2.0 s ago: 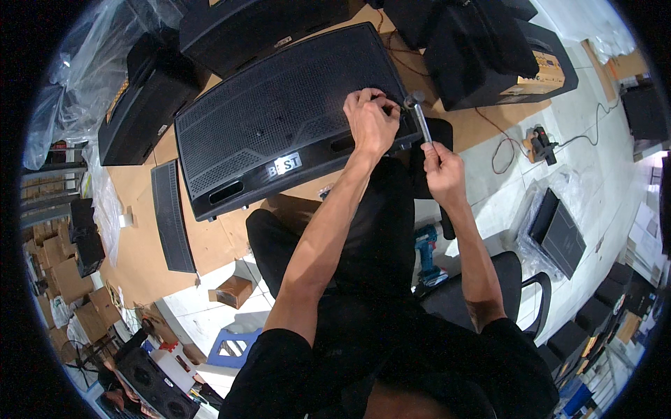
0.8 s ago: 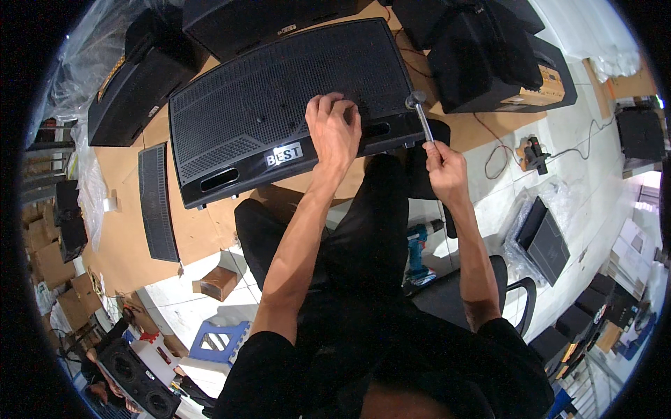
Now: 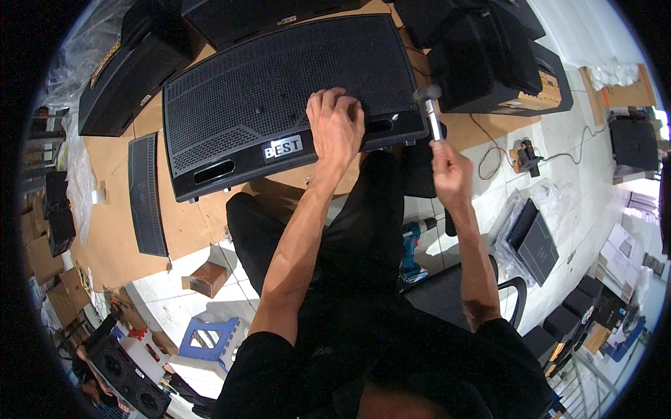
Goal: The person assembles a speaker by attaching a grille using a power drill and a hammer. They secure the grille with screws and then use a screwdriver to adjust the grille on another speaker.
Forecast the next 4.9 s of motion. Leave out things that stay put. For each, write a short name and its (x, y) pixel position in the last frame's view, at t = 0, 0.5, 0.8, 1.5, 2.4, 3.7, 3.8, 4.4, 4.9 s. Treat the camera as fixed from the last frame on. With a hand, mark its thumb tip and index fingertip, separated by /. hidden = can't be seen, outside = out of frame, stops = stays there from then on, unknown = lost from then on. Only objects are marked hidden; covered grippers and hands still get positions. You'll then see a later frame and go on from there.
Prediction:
soft-faced hammer with metal shaft: (437, 138) (436, 138) (434, 142) (433, 136) (390, 199) (353, 204) (352, 204) (319, 207) (333, 207)
right hand: (437, 144)/(434, 156) (433, 144)/(434, 156) (434, 144)/(434, 155) (433, 146)/(429, 153) (390, 207)/(383, 206) (353, 213)/(350, 211) (351, 213)/(349, 211) (319, 217)/(317, 214) (333, 214)/(331, 213)

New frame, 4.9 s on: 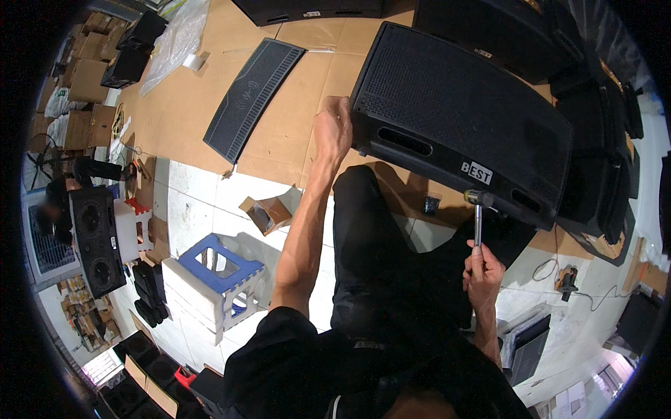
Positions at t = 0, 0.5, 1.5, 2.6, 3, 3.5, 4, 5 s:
soft-faced hammer with metal shaft: (477, 241) (388, 235) (354, 226) (353, 228) (357, 229) (385, 219) (406, 144) (441, 181)
left hand: (343, 99)/(344, 105) (378, 225)/(389, 217) (349, 208)/(354, 225) (350, 210)/(354, 228) (354, 208)/(359, 224) (370, 189)/(395, 194) (380, 207)/(358, 190) (373, 203)/(360, 190)
right hand: (477, 247)/(468, 243) (399, 253)/(397, 242) (371, 107)/(374, 103) (371, 99)/(379, 95) (373, 98)/(380, 95) (397, 237)/(391, 244) (406, 158)/(411, 165) (440, 195)/(434, 207)

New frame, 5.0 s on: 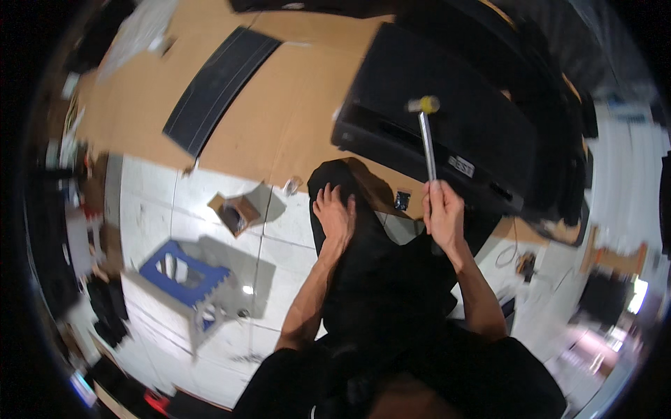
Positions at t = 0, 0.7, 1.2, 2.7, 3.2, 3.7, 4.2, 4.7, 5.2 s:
soft-faced hammer with metal shaft: (432, 173) (451, 262) (431, 270) (428, 272) (430, 270) (470, 232) (427, 51) (420, 57) (439, 64)
left hand: (352, 198)/(338, 186) (446, 118)/(446, 113) (364, 28)/(361, 27) (372, 29)/(365, 29) (374, 31)/(365, 32) (373, 32)/(367, 41) (371, 56)/(359, 73) stops
right hand: (432, 185)/(424, 197) (445, 271)/(440, 277) (426, 279)/(428, 277) (422, 278)/(425, 277) (424, 280)/(427, 277) (462, 241)/(461, 241) (428, 56)/(428, 71) (423, 56)/(426, 74) (442, 71)/(436, 87)

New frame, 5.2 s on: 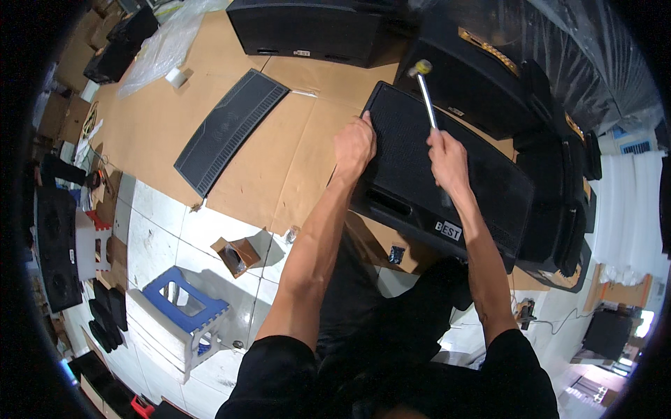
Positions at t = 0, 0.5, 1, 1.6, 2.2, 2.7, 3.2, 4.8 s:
soft-faced hammer with metal shaft: (434, 126) (467, 323) (444, 322) (430, 319) (430, 321) (430, 319) (429, 319) (460, 326)
left hand: (370, 116)/(360, 132) (424, 156)/(418, 152) (453, 166)/(441, 166) (451, 174)/(452, 169) (521, 175)/(522, 172) (520, 176)/(521, 171) (520, 174)/(519, 171) (517, 180)/(513, 170)
right hand: (436, 135)/(431, 149) (462, 325)/(452, 329) (441, 327)/(437, 332) (428, 324)/(424, 327) (429, 324)/(421, 326) (428, 323)/(420, 325) (428, 322)/(420, 325) (454, 330)/(446, 331)

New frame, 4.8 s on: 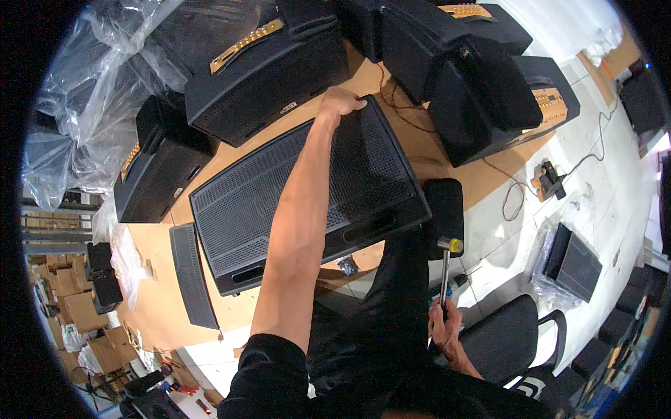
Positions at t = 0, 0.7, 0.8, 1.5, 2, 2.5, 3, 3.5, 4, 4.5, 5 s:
soft-faced hammer with metal shaft: (443, 293) (406, 121) (405, 127) (412, 123) (478, 221) (453, 296) (462, 284) (455, 281) (463, 288) (474, 290) (476, 291)
left hand: (367, 108)/(360, 101) (296, 176)/(277, 162) (296, 177)/(277, 162) (297, 174)/(279, 161) (300, 177)/(284, 162) (319, 270)/(300, 250) (329, 301)/(316, 288) (321, 313)/(314, 305) unknown
right hand: (434, 305)/(432, 307) (409, 135)/(415, 145) (406, 132)/(413, 143) (411, 128)/(417, 138) (475, 225)/(475, 234) (450, 301)/(454, 307) (456, 288)/(461, 292) (450, 286)/(456, 289) (458, 292)/(464, 296) (467, 293)/(472, 296) (462, 285)/(467, 286)

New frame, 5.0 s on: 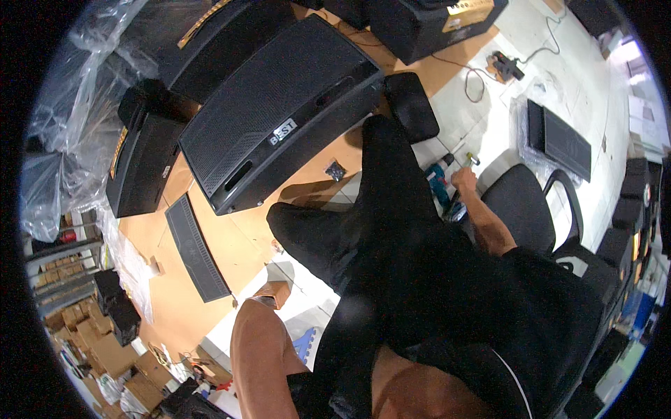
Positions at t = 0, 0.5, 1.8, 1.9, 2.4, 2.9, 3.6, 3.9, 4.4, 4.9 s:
black BEST speaker with mesh grille: (276, 113) (276, 113) (276, 119) (277, 125) (284, 134) (285, 134) (270, 144) (169, 109) (124, 104) (97, 148)
right hand: (449, 173)/(454, 175) (316, 80)/(323, 56) (237, 66)/(241, 57) (231, 80)/(247, 75) (252, 92)/(258, 90) (253, 77)/(256, 81) (195, 111)/(212, 82) (103, 77)/(136, 39) (78, 76)/(97, 36) (60, 161)/(66, 130)

